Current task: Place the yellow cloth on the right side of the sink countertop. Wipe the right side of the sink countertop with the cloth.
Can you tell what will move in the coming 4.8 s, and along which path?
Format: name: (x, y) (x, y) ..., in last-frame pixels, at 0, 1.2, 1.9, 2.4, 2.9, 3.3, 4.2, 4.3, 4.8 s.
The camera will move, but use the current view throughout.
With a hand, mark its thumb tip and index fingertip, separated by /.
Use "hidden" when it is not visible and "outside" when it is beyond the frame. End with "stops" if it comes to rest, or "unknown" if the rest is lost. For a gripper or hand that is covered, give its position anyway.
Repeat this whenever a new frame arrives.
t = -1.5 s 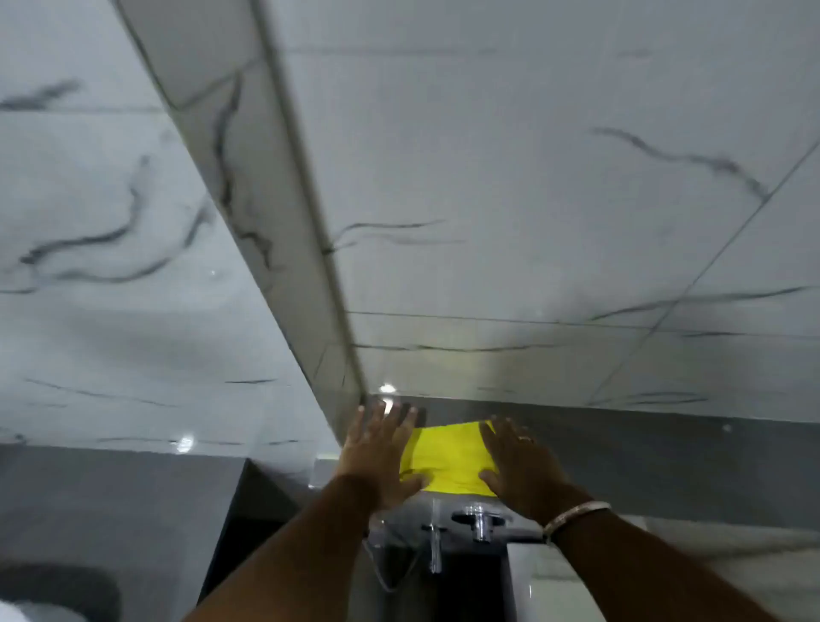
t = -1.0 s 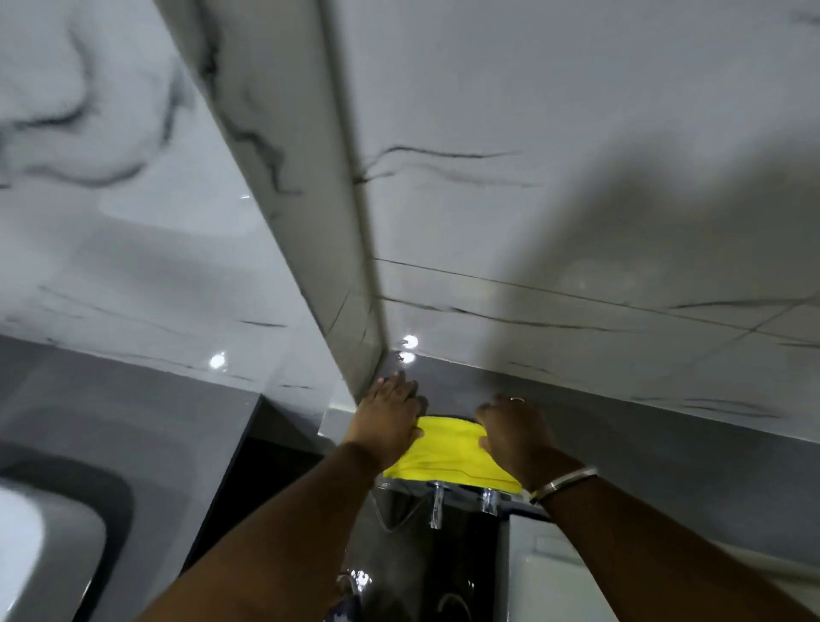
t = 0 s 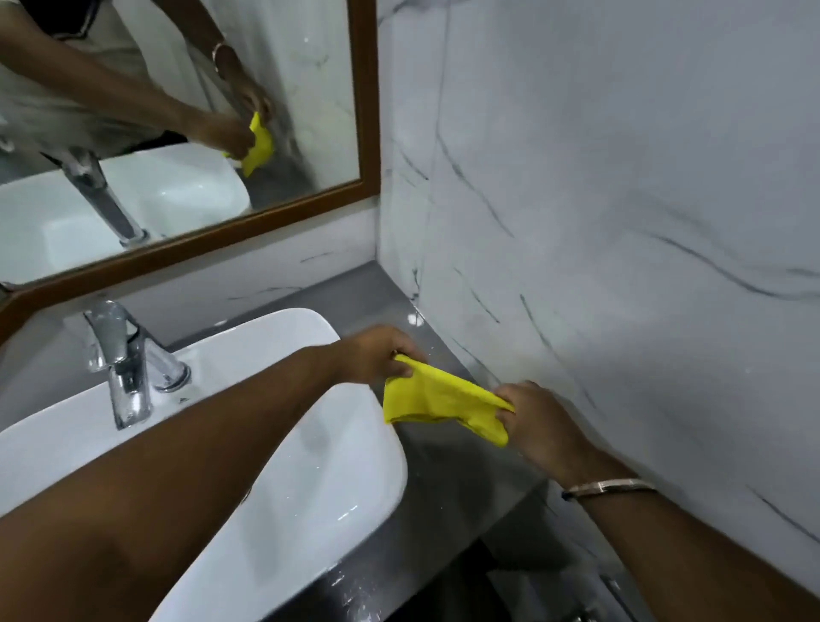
yellow cloth: (446, 399) (418, 347) (410, 369) (413, 351) (455, 418) (450, 415) (429, 534) (429, 521) (342, 610)
left hand: (405, 370)/(415, 361) (399, 495)/(359, 442) (396, 489)/(358, 430) (396, 491)/(354, 431) (393, 490)/(352, 433) (394, 492)/(355, 435) (376, 492)/(333, 443) (329, 532)/(288, 479) outside
right hand: (496, 412)/(489, 407) (409, 357)/(407, 333) (400, 384)/(393, 362) (401, 360)/(393, 334) (447, 430)/(431, 403) (445, 425)/(422, 400) (435, 560)/(420, 525) (433, 533)/(427, 502) (344, 620)/(355, 568)

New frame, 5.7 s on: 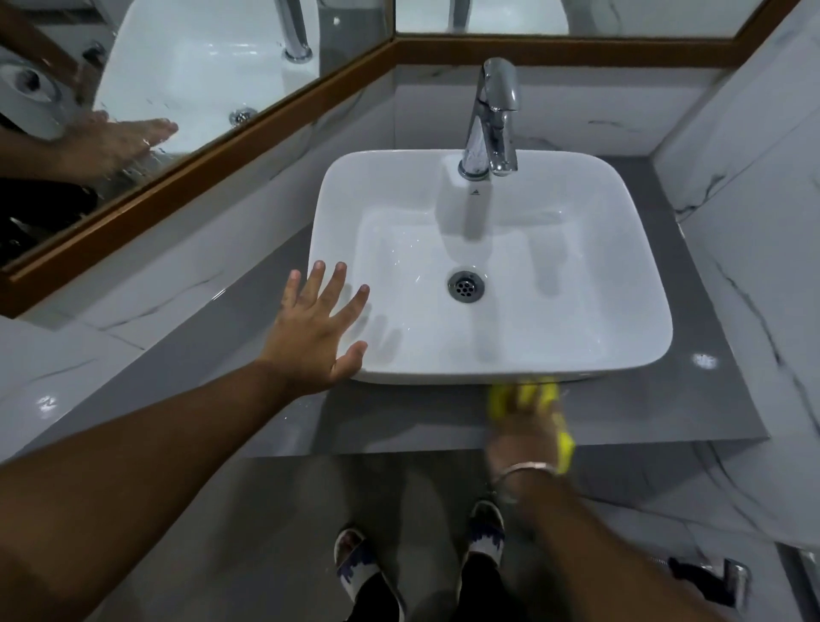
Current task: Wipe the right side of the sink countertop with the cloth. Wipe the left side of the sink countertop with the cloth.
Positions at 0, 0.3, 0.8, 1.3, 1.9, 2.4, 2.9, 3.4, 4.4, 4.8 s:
yellow cloth: (532, 417) (480, 429) (429, 425) (442, 433) (432, 426) (289, 425) (296, 367) (300, 351) (281, 406) (245, 414)
left hand: (366, 337)/(363, 285) (366, 336)/(364, 287) (366, 335)/(363, 291) (359, 334)/(327, 278) (432, 438)/(427, 405) (314, 423)/(292, 386) (295, 357)/(272, 334) (315, 341)/(296, 308) (300, 390)/(267, 369) (276, 401)/(247, 366)
right hand: (512, 417)/(507, 389) (519, 453)/(505, 417) (438, 439)/(435, 400) (506, 344)/(521, 300) (507, 341)/(514, 304) (311, 331)/(326, 293) (311, 331)/(321, 287) (313, 331)/(330, 287) (308, 330)/(320, 291) (308, 332)/(322, 289)

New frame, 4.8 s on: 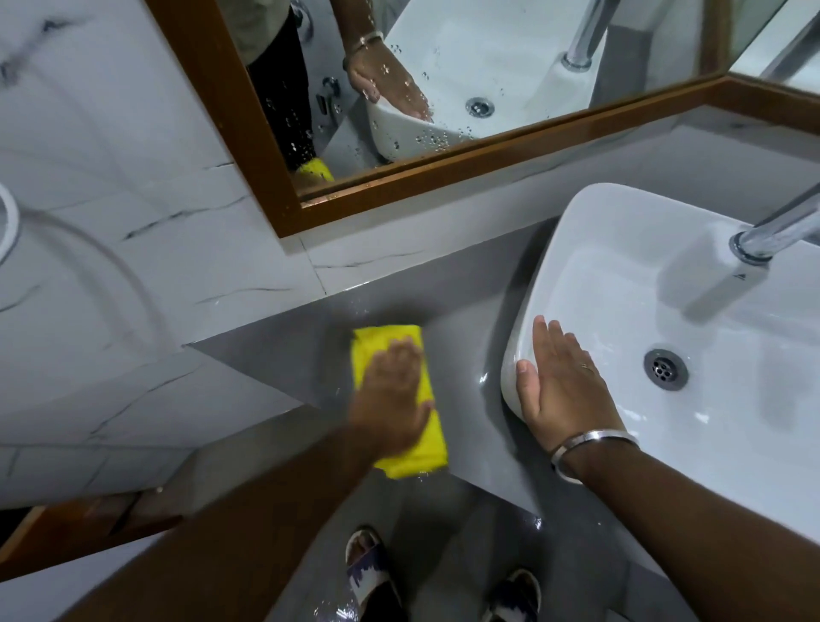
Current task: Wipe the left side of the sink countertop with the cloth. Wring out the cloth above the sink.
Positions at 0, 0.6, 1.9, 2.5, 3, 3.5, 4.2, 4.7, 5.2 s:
yellow cloth: (398, 400) (357, 382) (425, 421) (391, 432) (751, 490) outside (733, 432) outside outside
left hand: (429, 401)/(410, 352) (384, 374)/(340, 350) (416, 421)/(361, 388) (357, 424)/(360, 410) (640, 440)/(656, 340) (786, 390)/(775, 389) (764, 449)/(744, 457) outside outside/(812, 345)
right hand: (525, 362)/(540, 319) (526, 361)/(544, 319) (517, 380)/(539, 324) (414, 446)/(416, 429) (750, 468)/(674, 499) (818, 418)/outside (741, 406)/(725, 391) outside outside

